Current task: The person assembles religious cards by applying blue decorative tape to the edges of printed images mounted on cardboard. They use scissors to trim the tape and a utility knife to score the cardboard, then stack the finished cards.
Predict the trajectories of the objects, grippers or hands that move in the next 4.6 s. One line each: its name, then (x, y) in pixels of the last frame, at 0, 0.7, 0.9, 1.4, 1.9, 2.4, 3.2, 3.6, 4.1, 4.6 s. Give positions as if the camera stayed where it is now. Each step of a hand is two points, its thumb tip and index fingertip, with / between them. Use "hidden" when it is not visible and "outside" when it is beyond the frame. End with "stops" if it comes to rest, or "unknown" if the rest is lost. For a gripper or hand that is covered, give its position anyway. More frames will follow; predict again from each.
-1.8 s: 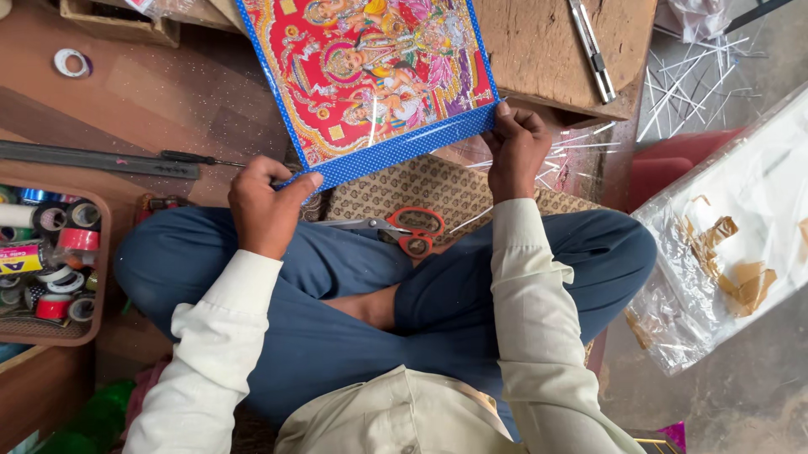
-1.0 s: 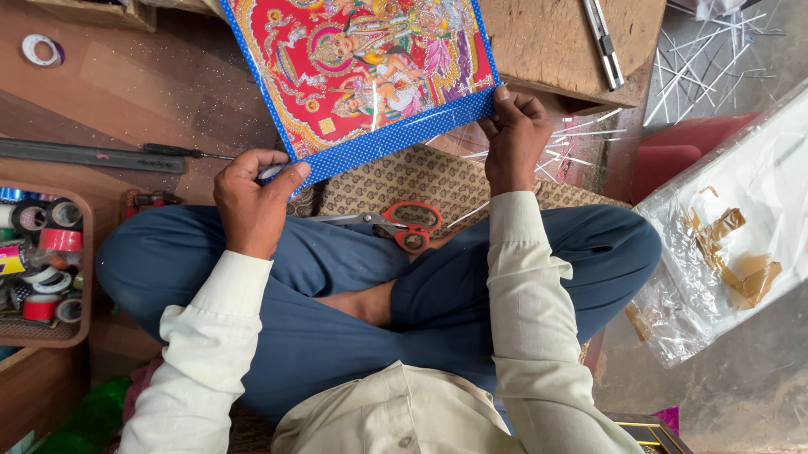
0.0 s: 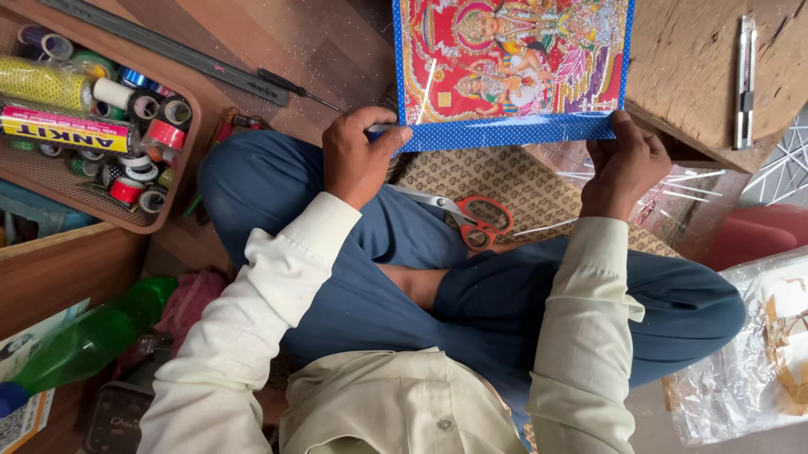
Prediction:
red deity card with blue taped edges: (514, 38) (510, 41) (510, 40) (516, 34) (516, 34) (526, 28) (525, 34) (531, 43) stops
orange-handled scissors: (457, 212) (457, 212) (457, 212) (457, 212) (457, 212) (452, 211) (449, 255) (448, 262) (440, 238) (439, 242)
left hand: (407, 130)/(391, 120) (403, 128)/(395, 123) (402, 126)/(399, 124) (406, 126)/(405, 125) (412, 124)/(413, 123) (426, 126)/(429, 121) (421, 126)/(423, 116) (430, 141)/(431, 122) (427, 136)/(422, 94) (417, 131)/(422, 95)
right hand: (623, 111)/(622, 125) (622, 114)/(619, 125) (620, 113)/(623, 101) (620, 101)/(620, 106) (424, 127)/(465, 120) (471, 222)/(484, 193) (467, 268)/(459, 260) (458, 273)/(442, 251) (439, 244)/(433, 217) (434, 254)/(436, 221)

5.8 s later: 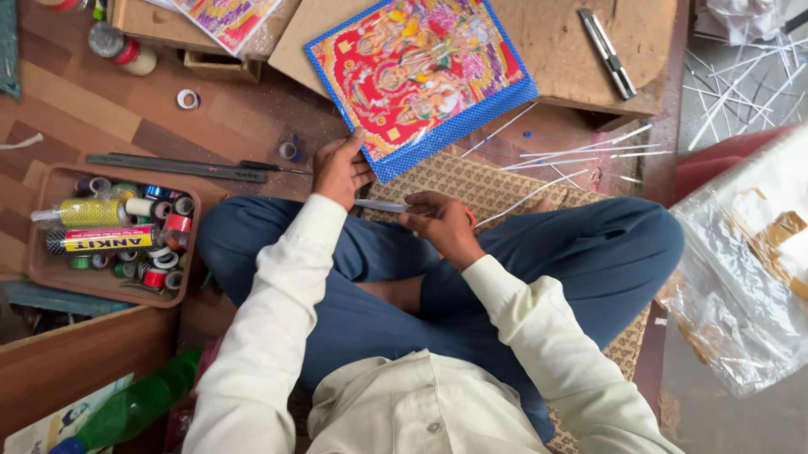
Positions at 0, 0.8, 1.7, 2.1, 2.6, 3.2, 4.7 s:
red deity card with blue taped edges: (420, 78) (518, 65) (438, 178) (442, 199) (438, 205) (410, 215) (433, 193)
orange-handled scissors: (414, 209) (430, 234) stops
left hand: (357, 129)/(369, 139) (460, 143)/(396, 107) (339, 151)/(343, 157) (344, 177)/(344, 192) (344, 183)/(347, 203) (344, 190)/(344, 212) (370, 175)/(368, 169)
right hand: (403, 218)/(406, 200) (626, 140)/(619, 117) (562, 145)/(557, 162) (564, 177)/(559, 184) (563, 185)/(558, 182) (443, 194)/(467, 198) (516, 178)/(522, 166)

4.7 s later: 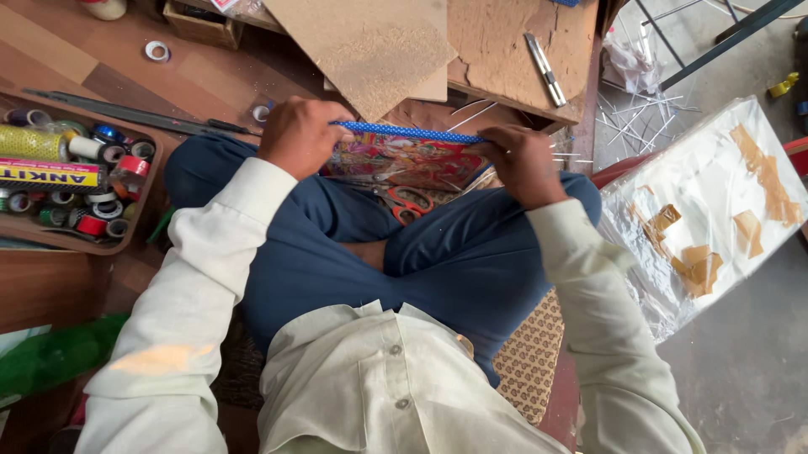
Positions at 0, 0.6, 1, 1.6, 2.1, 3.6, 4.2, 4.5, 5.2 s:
red deity card with blue taped edges: (407, 154) (391, 157) (396, 152) (417, 146) (359, 137) (388, 125) (450, 16) outside outside
left hand: (352, 128)/(350, 123) (320, 126)/(311, 114) (316, 113)/(309, 96) (440, 68)/(431, 47) outside outside (427, 82)/(431, 58) outside outside
right hand: (477, 149)/(482, 139) (477, 146)/(487, 134) (477, 146)/(488, 134) (445, 112)/(457, 72) (490, 177)/(488, 166) (478, 176)/(463, 163) (566, 128)/(552, 119) outside outside

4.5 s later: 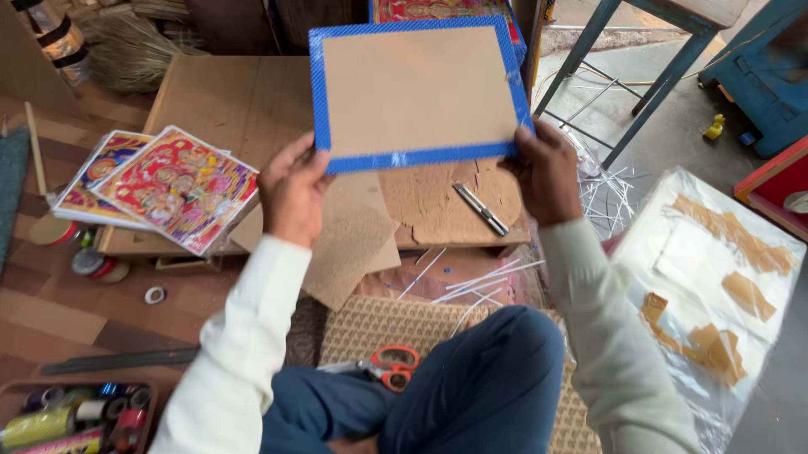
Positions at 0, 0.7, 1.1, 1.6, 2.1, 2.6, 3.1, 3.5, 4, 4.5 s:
red deity card with blue taped edges: (419, 93) (451, 42) (449, 34) (462, 40) hidden hidden hidden hidden hidden hidden
speckled brown cardboard sheet: (331, 240) (331, 240) (331, 240) (331, 240) (316, 230) (340, 220) stops
plastic-wrapped red deity prints: (179, 189) (179, 189) (179, 189) (179, 189) (179, 189) (179, 189) (179, 189) (179, 189) (179, 189) (208, 193)
left hand: (322, 150)/(320, 127) (386, 39)/(378, 40) (390, 54)/(378, 35) (351, 140)/(332, 110) (308, 275)/(288, 265) (334, 284)/(299, 245) (327, 290)/(291, 241) (331, 290)/(303, 249) (235, 250)/(220, 251) (215, 234)/(200, 242)
right hand: (520, 130)/(510, 116) (518, 32)/(520, 30) (504, 62)/(525, 30) (516, 97)/(530, 82) (390, 262)/(393, 223) (401, 274)/(401, 243) (400, 273)/(400, 247) (406, 272)/(410, 246) (394, 259)/(404, 231) (393, 257)/(399, 236)

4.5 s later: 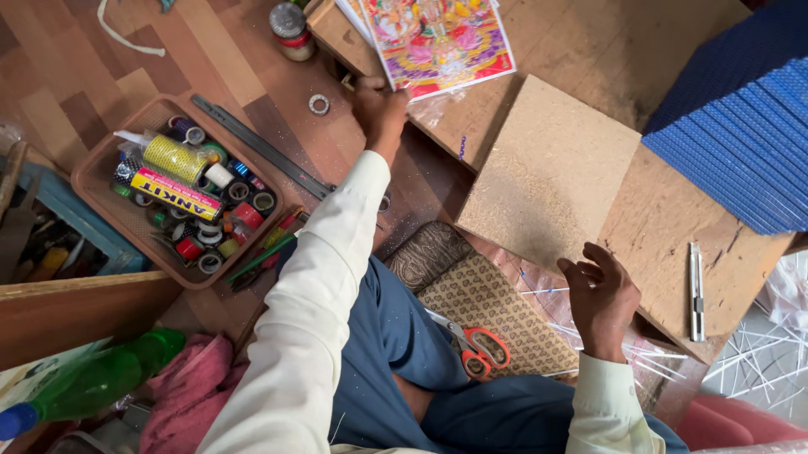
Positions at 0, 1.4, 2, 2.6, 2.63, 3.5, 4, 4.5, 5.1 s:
plastic-wrapped red deity prints: (436, 32) (458, 19) outside outside outside outside outside outside hidden
blue and red Lakshmi print: outside outside outside outside outside (406, 22) (412, 17) (420, 28) (445, 37)
left hand: (410, 84)/(389, 80) (404, 35)/(386, 17) outside (280, 178)/(257, 143) (323, 161)/(303, 126) (385, 70)/(392, 62) (396, 64)/(405, 60) (423, 105)/(432, 79) (426, 107)/(422, 110)
right hand: (564, 263)/(588, 247) (583, 259)/(597, 249) (582, 247)/(597, 241) (569, 259)/(584, 247) (568, 258)/(583, 246) (560, 254)/(577, 241) (560, 251)/(576, 237) (555, 251)/(571, 238) (551, 249)/(568, 236)

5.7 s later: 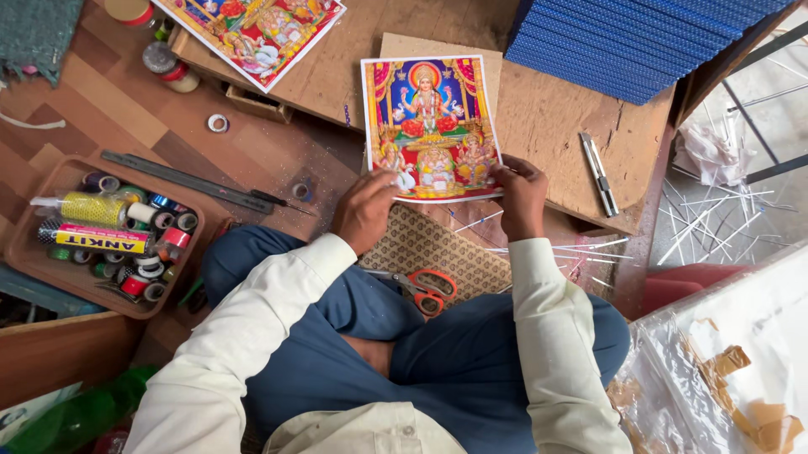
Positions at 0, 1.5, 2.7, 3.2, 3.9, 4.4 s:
orange-handled scissors: (408, 285) (408, 285) (408, 285) (408, 285) (413, 281) (406, 317)
blue and red Lakshmi print: (432, 127) (404, 118) (460, 174) (406, 138) (393, 140) (395, 148)
left hand: (387, 193)/(395, 187) (362, 157)/(343, 139) (434, 105)/(451, 110) (439, 241)/(436, 235) (402, 205)/(405, 203) (433, 210)/(435, 205)
right hand: (498, 162)/(494, 156) (445, 203)/(450, 191) (501, 187)/(537, 163) (440, 199)/(440, 198) (424, 296)/(434, 277) (412, 321)/(407, 327)

